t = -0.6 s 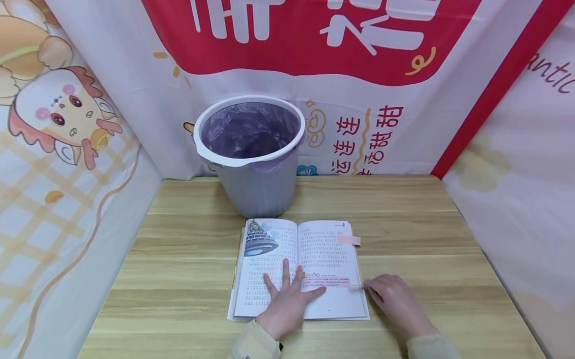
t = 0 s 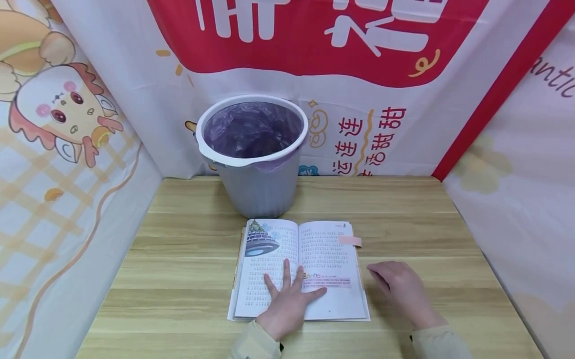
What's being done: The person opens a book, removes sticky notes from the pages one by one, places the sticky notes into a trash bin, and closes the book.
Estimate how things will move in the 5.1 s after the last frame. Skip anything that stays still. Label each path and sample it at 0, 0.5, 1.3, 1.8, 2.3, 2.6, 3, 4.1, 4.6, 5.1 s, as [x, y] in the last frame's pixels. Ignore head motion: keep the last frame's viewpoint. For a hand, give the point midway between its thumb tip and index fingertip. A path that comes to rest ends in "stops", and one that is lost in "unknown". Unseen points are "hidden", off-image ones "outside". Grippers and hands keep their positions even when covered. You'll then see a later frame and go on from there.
pink sticky note: [362, 268] [351, 218] [274, 130] [267, 141] hidden hidden hidden hidden hidden hidden
right hand: [365, 269] [351, 226] [283, 133] [269, 134] [273, 121] [305, 114] [351, 146] [365, 247] [365, 256] [362, 258]

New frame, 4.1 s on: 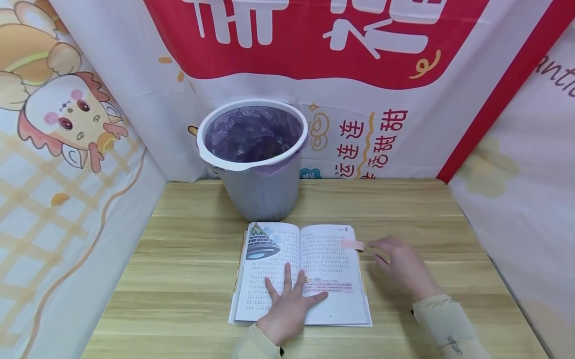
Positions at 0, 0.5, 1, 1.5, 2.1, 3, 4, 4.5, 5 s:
pink sticky note: [352, 244] [352, 244] [352, 244] [352, 244] [349, 244] [348, 244] [350, 243] [353, 227] [345, 163]
right hand: [365, 250] [366, 259] [363, 262] [356, 257] [348, 250] [347, 250] [351, 243] [356, 226] [345, 171]

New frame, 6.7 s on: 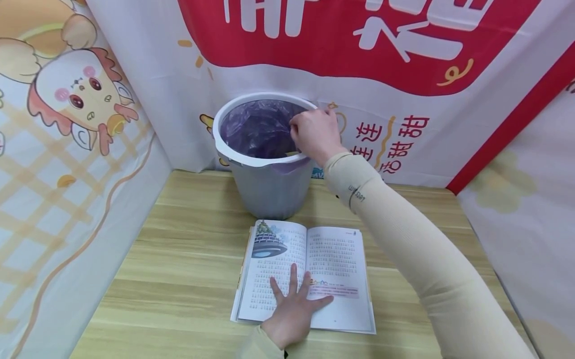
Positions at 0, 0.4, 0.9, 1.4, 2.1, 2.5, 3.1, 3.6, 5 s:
left hand: [312, 309] [312, 309] [313, 310] [314, 311] [318, 306] [318, 307] [317, 307] [318, 307] [325, 308]
right hand: [287, 126] [288, 115] [316, 106] [364, 155] [359, 234] [357, 264] [352, 284] [360, 278] [370, 264]

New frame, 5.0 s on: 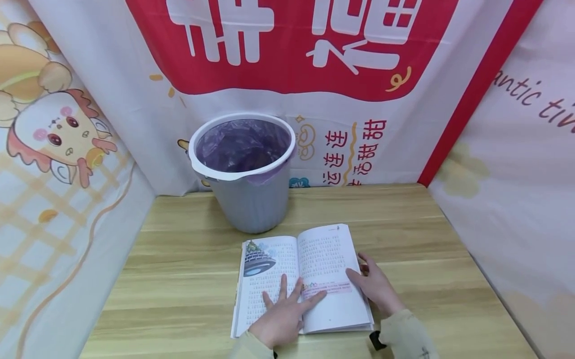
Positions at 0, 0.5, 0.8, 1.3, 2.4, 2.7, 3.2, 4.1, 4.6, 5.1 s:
paperback book with orange cover: [300, 282] [297, 282] [297, 281] [296, 280] [328, 276] [320, 276] [301, 277] stops
right hand: [349, 260] [335, 260] [331, 261] [331, 250] [355, 246] [340, 244] [306, 244] [287, 281] [288, 282] [294, 280]

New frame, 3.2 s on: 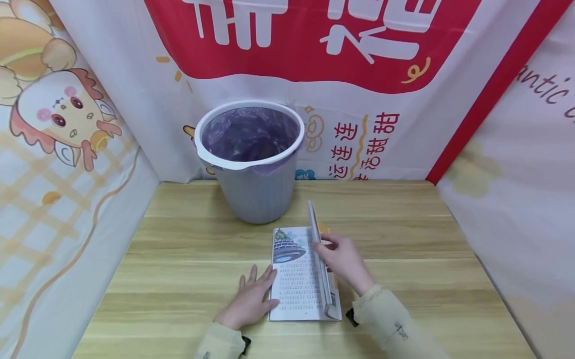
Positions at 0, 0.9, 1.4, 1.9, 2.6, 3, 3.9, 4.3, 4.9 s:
paperback book with orange cover: [305, 271] [303, 272] [303, 273] [303, 273] [305, 274] [305, 275] [304, 270] [303, 270] [317, 259]
right hand: [311, 238] [290, 274] [291, 275] [297, 274] [330, 257] [331, 256] [317, 264] [315, 263] [325, 252]

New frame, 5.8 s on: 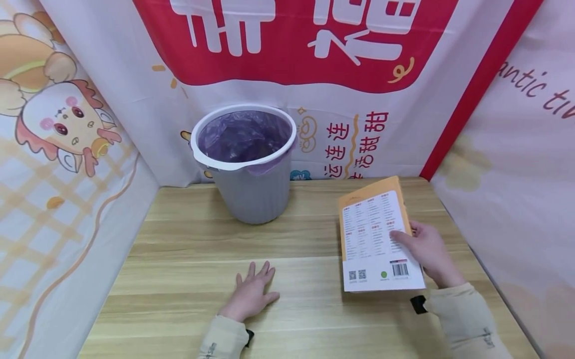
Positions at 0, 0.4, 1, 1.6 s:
paperback book with orange cover: [377, 237] [395, 237] [357, 246] hidden
left hand: [273, 280] [268, 272] [254, 263] unknown
right hand: [386, 227] [395, 223] [350, 241] unknown

